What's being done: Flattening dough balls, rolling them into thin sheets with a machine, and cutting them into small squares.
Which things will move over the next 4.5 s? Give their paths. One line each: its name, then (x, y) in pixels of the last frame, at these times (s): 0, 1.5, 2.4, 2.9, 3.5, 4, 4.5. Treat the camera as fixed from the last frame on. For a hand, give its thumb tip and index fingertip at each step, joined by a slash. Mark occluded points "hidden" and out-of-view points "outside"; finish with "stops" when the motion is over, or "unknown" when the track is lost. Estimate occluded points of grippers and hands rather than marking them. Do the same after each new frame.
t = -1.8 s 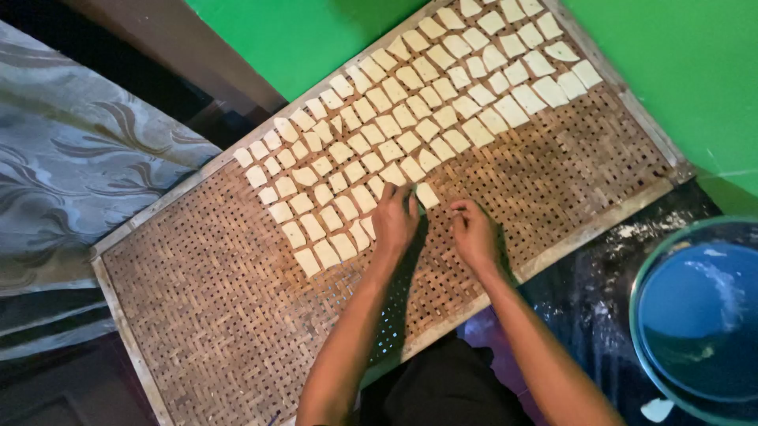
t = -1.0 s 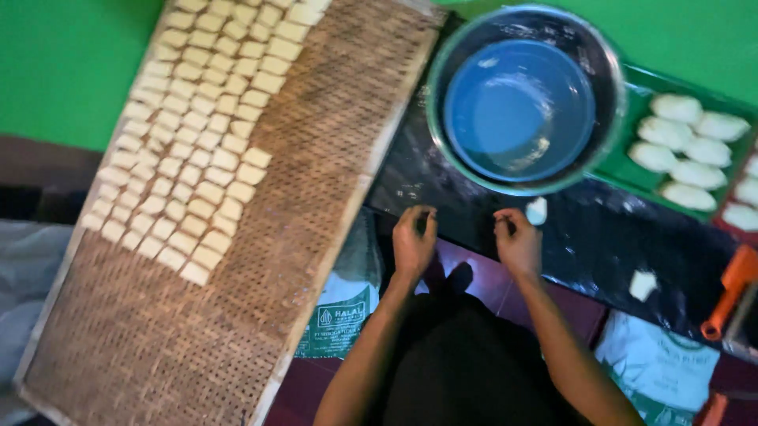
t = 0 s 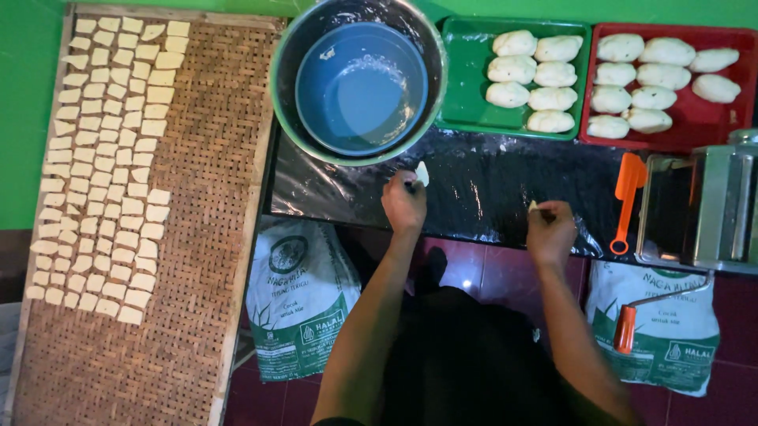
triangular flat dough piece: (422, 174) hidden hidden hidden (178, 176) (181, 163) (168, 156)
square flat dough piece: (534, 208) (235, 178) (175, 170) (169, 172) (155, 173) stops
left hand: (419, 184)/(416, 180) (236, 176)/(234, 174) (173, 175)/(180, 172) (167, 179)/(166, 177) (169, 181)/(164, 170) (171, 162)/(177, 156) (159, 153)/(162, 149)
right hand: (534, 214)/(538, 212) (245, 175)/(247, 167) (190, 170)/(190, 167) (191, 176)/(191, 172) (190, 179)/(198, 178) (196, 160)/(195, 159) (187, 160)/(188, 155)

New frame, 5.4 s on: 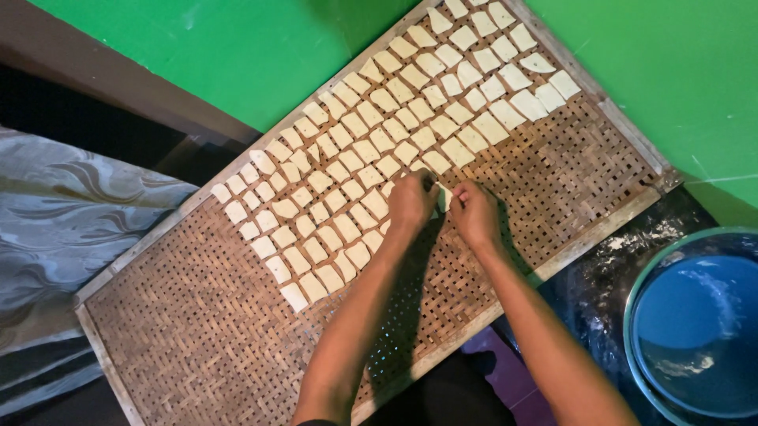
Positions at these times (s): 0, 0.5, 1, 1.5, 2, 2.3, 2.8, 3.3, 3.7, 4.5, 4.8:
left hand: (435, 192)/(434, 188) (435, 200)/(436, 189) (465, 223)/(458, 204) (593, 401)/(600, 389) outside outside outside/(656, 421) outside outside outside outside
right hand: (454, 202)/(454, 199) (478, 215)/(469, 203) (514, 285)/(504, 270) (620, 388)/(611, 374) outside outside outside outside outside outside outside

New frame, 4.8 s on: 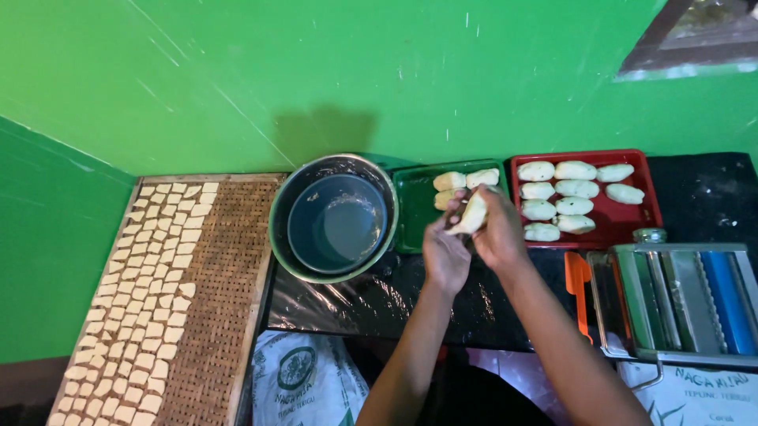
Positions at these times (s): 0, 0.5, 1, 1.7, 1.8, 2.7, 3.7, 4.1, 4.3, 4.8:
oval dough ball: (473, 214) (434, 264) (410, 273) (424, 258) (439, 252) (412, 277) (401, 280) (381, 297) (431, 285) (467, 285)
left hand: (441, 214)/(450, 213) (399, 220)/(436, 197) (383, 213)/(388, 188) (379, 237)/(413, 200) (399, 248)/(425, 213) (364, 240)/(392, 208) (367, 275)/(413, 254) (350, 275)/(388, 257) (387, 299)/(428, 276) (481, 307)/(470, 277)
right hand: (485, 183)/(478, 187) (440, 267)/(418, 235) (429, 292)/(409, 245) (445, 242)/(423, 206) (471, 203)/(456, 175) (438, 284)/(417, 245) (403, 293)/(406, 241) (398, 325)/(391, 284) (450, 281)/(446, 247) (492, 273)/(482, 240)

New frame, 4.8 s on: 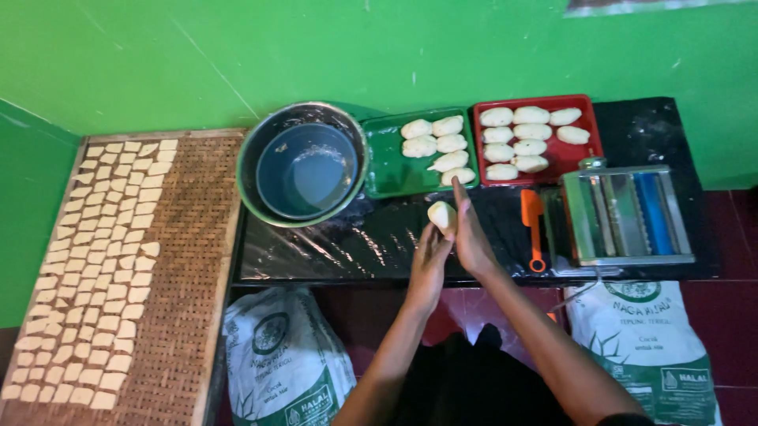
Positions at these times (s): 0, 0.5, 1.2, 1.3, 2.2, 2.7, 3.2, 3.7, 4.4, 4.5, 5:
oval dough ball: (442, 217) (519, 223) (612, 211) (613, 209) (614, 210) (608, 211) (600, 211) (615, 212) (606, 209) (603, 208) (596, 206)
pasta machine crank with orange grip: (552, 319) (552, 319) (555, 349) (555, 350) (554, 354) (665, 353) (683, 342) (645, 330) (541, 331) (541, 337) (592, 355)
left hand: (455, 233)/(443, 212) (534, 235)/(510, 212) (616, 229)/(607, 203) (623, 226)/(612, 203) (617, 229)/(609, 203) (606, 228)/(606, 206) (594, 230)/(593, 202) (606, 241)/(605, 191) (593, 239)/(580, 216) (590, 238)/(577, 219) (576, 232)/(574, 228)
right hand: (464, 200)/(453, 176) (551, 294)/(555, 302) (548, 329)/(562, 338) (549, 332)/(545, 336) (541, 329)/(537, 348) (641, 328)/(639, 344) (660, 329)/(653, 341) (627, 323)/(626, 323) (531, 321)/(526, 335) (531, 325)/(526, 343) (572, 333)/(569, 345)

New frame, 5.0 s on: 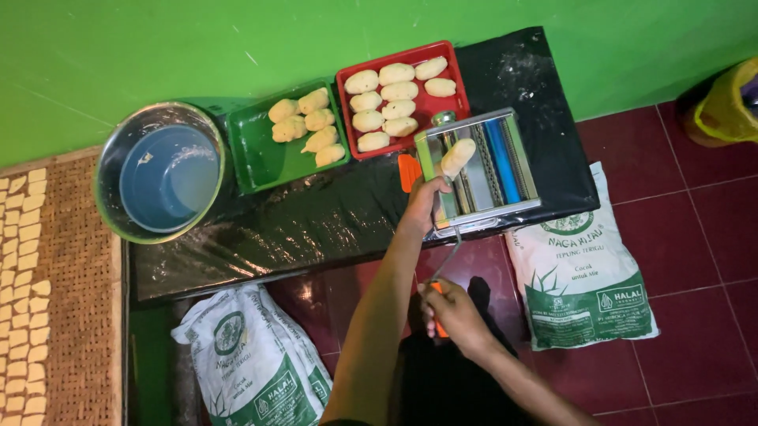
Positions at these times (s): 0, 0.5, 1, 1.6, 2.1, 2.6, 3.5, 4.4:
pasta machine crank with orange grip: (438, 308) (502, 284) (510, 267) (438, 283) (420, 307) (493, 291) (490, 273) (417, 305)
left hand: (442, 187)/(444, 183) (442, 187)/(438, 173) (448, 192)/(435, 164) (448, 189)/(429, 162) (447, 190)/(426, 162) (441, 182)/(416, 168) (439, 176)/(427, 187) (436, 176)/(425, 186)
right hand: (426, 290)/(423, 302) (486, 275)/(483, 284) (497, 262)/(500, 264) (430, 274)/(430, 280) (413, 290)/(407, 304) (478, 285)/(472, 289) (479, 267)/(485, 277) (407, 292)/(405, 308)

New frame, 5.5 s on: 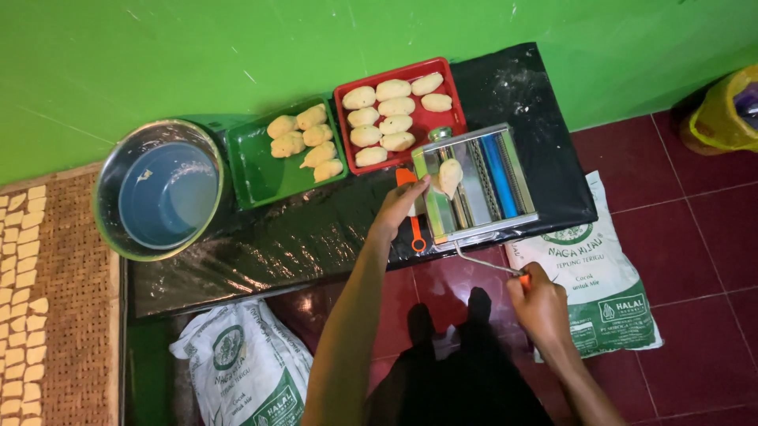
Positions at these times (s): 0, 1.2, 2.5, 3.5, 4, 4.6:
pasta machine crank with orange grip: (527, 290) (419, 311) (499, 284) (416, 318) (461, 311) (527, 292)
left hand: (425, 182)/(429, 193) (434, 181)/(419, 185) (431, 179)/(416, 186) (431, 191)/(418, 196) (426, 192)/(410, 197) (428, 191)/(407, 195)
right hand: (517, 285)/(521, 278) (413, 297)/(410, 317) (488, 276)/(492, 274) (410, 300)/(404, 303) (449, 304)/(450, 306) (511, 290)/(519, 285)

